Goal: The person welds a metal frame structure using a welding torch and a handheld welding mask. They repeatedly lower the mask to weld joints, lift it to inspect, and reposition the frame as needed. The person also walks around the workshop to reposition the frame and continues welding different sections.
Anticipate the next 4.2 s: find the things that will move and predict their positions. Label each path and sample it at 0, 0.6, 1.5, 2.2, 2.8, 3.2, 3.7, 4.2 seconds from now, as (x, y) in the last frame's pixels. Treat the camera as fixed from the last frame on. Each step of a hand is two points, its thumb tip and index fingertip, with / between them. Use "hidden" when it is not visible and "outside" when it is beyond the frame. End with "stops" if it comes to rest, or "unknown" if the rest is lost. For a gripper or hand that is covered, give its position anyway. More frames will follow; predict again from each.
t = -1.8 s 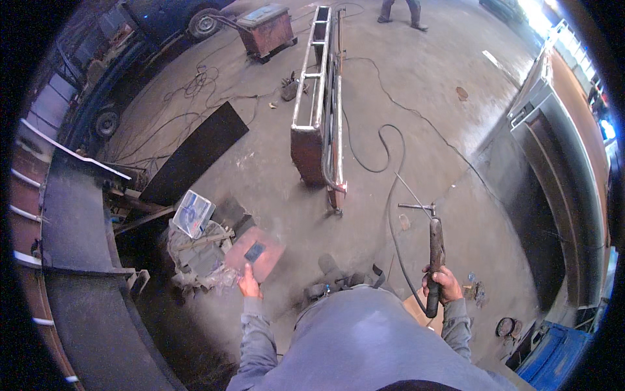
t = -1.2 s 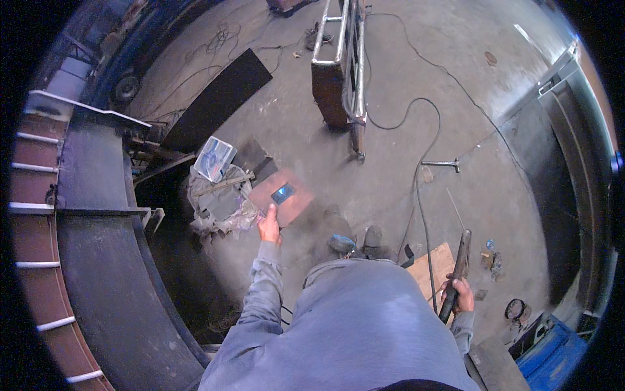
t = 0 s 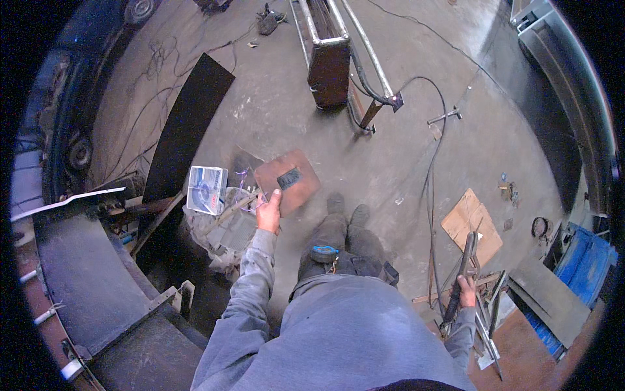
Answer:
brown handheld welding mask: (287, 180) (286, 189) (303, 162) (312, 139) (314, 151) (307, 165) (336, 180) (340, 176)
black welding torch with cable: (462, 274) (443, 241) (426, 200) (412, 176) (410, 177) (413, 174) hidden hidden
gray welding electrode rod: hidden hidden (296, 155) (268, 172) (269, 177) (275, 200) (294, 187) (294, 185)
left hand: (277, 191)/(274, 187) (279, 196)/(273, 191) (302, 163)/(296, 159) (307, 167)/(303, 161) (324, 174)/(321, 163) (304, 190)/(304, 175) (330, 203)/(337, 184) (335, 202)/(342, 183)
right hand: (461, 275)/(460, 277) (441, 242)/(439, 245) (419, 206)/(424, 199) (406, 190)/(411, 186) (405, 191)/(412, 186) (408, 188)/(414, 184) (420, 192)/(426, 187) (415, 189)/(424, 183)

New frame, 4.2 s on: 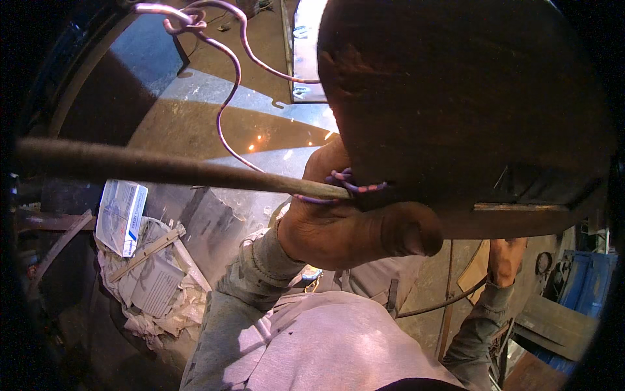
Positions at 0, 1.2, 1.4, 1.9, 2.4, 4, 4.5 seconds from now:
brown handheld welding mask: (464, 122) (321, 87) (397, 98) (460, 135) (456, 134) (444, 147) (323, 118)
black welding torch with cable: hidden (500, 197) (505, 211) (507, 238) (506, 237) (506, 239) (505, 208)
gray welding electrode rod: (186, 171) (137, 171) (159, 169) (183, 211) (181, 214) (182, 274) (138, 254)
left hand: (418, 278)/(456, 171) (292, 222)/(305, 128) (355, 254)/(378, 142) (412, 277)/(438, 155) (409, 279)/(443, 166) (406, 309)/(437, 217) (326, 270)/(344, 187)

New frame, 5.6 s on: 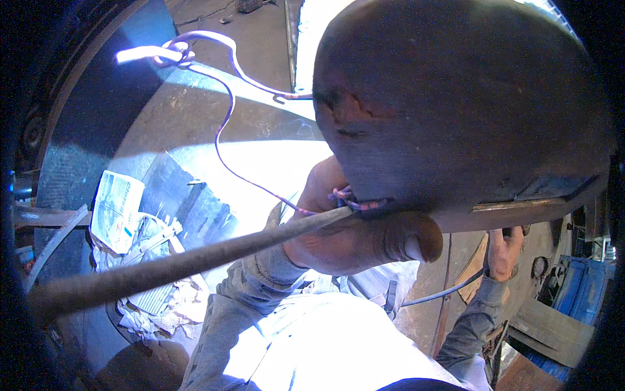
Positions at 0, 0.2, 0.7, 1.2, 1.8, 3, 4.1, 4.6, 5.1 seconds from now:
brown handheld welding mask: (459, 122) (458, 120) (403, 93) (323, 75) (470, 135) (318, 81) (470, 151) (428, 127) (319, 84)
black welding torch with cable: (507, 233) (506, 231) (507, 208) (506, 194) hidden (508, 200) (489, 261) (510, 218) (509, 200)
gray welding electrode rod: (193, 260) (191, 257) (162, 225) (136, 197) (195, 262) (137, 202) (181, 269) (163, 251) (137, 211)
left hand: (419, 260)/(443, 182) (421, 260)/(445, 183) (384, 244)/(402, 174) (308, 194)/(310, 145) (428, 264)/(443, 202) (286, 208)/(300, 147) (387, 285)/(433, 198) (361, 272)/(388, 186) (300, 219)/(302, 153)

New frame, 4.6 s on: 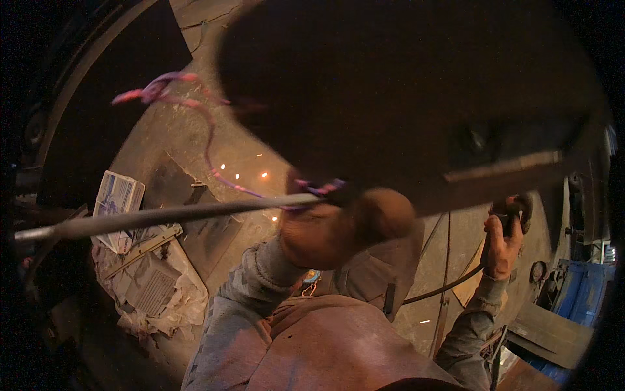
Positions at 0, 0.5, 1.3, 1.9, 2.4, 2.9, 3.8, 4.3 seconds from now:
brown handheld welding mask: (415, 103) (319, 71) (467, 136) (460, 132) (311, 75) (456, 133) (468, 144) (306, 76)
black welding torch with cable: (507, 210) (505, 193) (488, 257) (488, 255) (508, 195) (489, 256) (489, 255) (511, 191)
gray welding electrode rod: (166, 214) (143, 182) (182, 221) (178, 227) (136, 198) (178, 249) (170, 245) (127, 214)
left hand: (358, 239)/(382, 160) (299, 194)/(302, 136) (416, 271)/(438, 187) (410, 264)/(424, 183) (306, 204)/(308, 148) (413, 264)/(433, 185) (388, 271)/(427, 179) (258, 207)/(267, 151)

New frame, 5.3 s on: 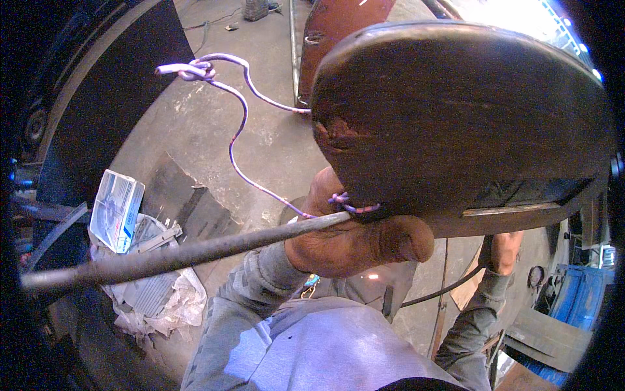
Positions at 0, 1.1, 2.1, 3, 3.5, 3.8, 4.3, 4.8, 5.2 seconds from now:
brown handheld welding mask: (459, 135) (318, 77) (454, 125) (405, 91) (325, 74) (391, 95) (464, 142) (461, 141) (420, 99)
black welding torch with cable: (485, 252) (510, 186) (490, 247) (504, 208) (512, 184) (506, 210) (490, 253) (490, 251) (505, 212)
gray welding electrode rod: (187, 254) (141, 192) (204, 266) (176, 228) (152, 197) (172, 207) (200, 266) (199, 258) (182, 235)
left hand: (418, 263)/(441, 201) (293, 186)/(287, 148) (411, 252)/(431, 184) (363, 224)/(372, 161) (298, 183)/(294, 145) (354, 223)/(361, 162) (414, 258)/(435, 174) (414, 258)/(430, 186) (367, 238)/(379, 178)
right hand: (498, 217)/(502, 206) (503, 207)/(503, 199) (505, 208)/(499, 210) (508, 203)/(505, 195) (508, 201)/(504, 198) (509, 201)/(504, 197) (508, 209)/(503, 206) (508, 205)/(505, 200) (511, 201)/(506, 196)

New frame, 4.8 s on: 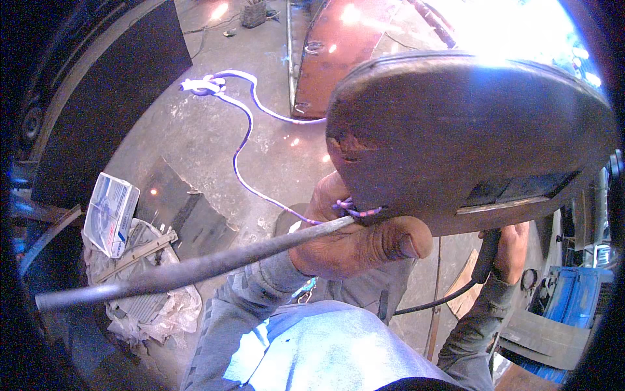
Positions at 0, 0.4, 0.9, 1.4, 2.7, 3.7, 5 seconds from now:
brown handheld welding mask: (464, 147) (422, 105) (333, 79) (472, 160) (330, 121) (278, 182) (337, 136)
black welding torch with cable: (486, 254) (500, 216) (506, 191) (486, 261) (499, 211) (454, 214) (400, 189)
gray welding electrode rod: (197, 269) (178, 244) (141, 215) (195, 275) (131, 184) (282, 179) (289, 137)
left hand: (419, 264)/(434, 192) (369, 246)/(380, 184) (288, 204)/(284, 168) (389, 283)/(418, 231) (250, 197)/(248, 161) (279, 193)/(272, 183) (317, 145)/(317, 135)
right hand: (503, 209)/(499, 204) (507, 205)/(501, 200) (506, 202)/(498, 201) (505, 219)/(503, 214) (496, 226)/(492, 219) (453, 231)/(460, 225) (402, 205)/(410, 200)

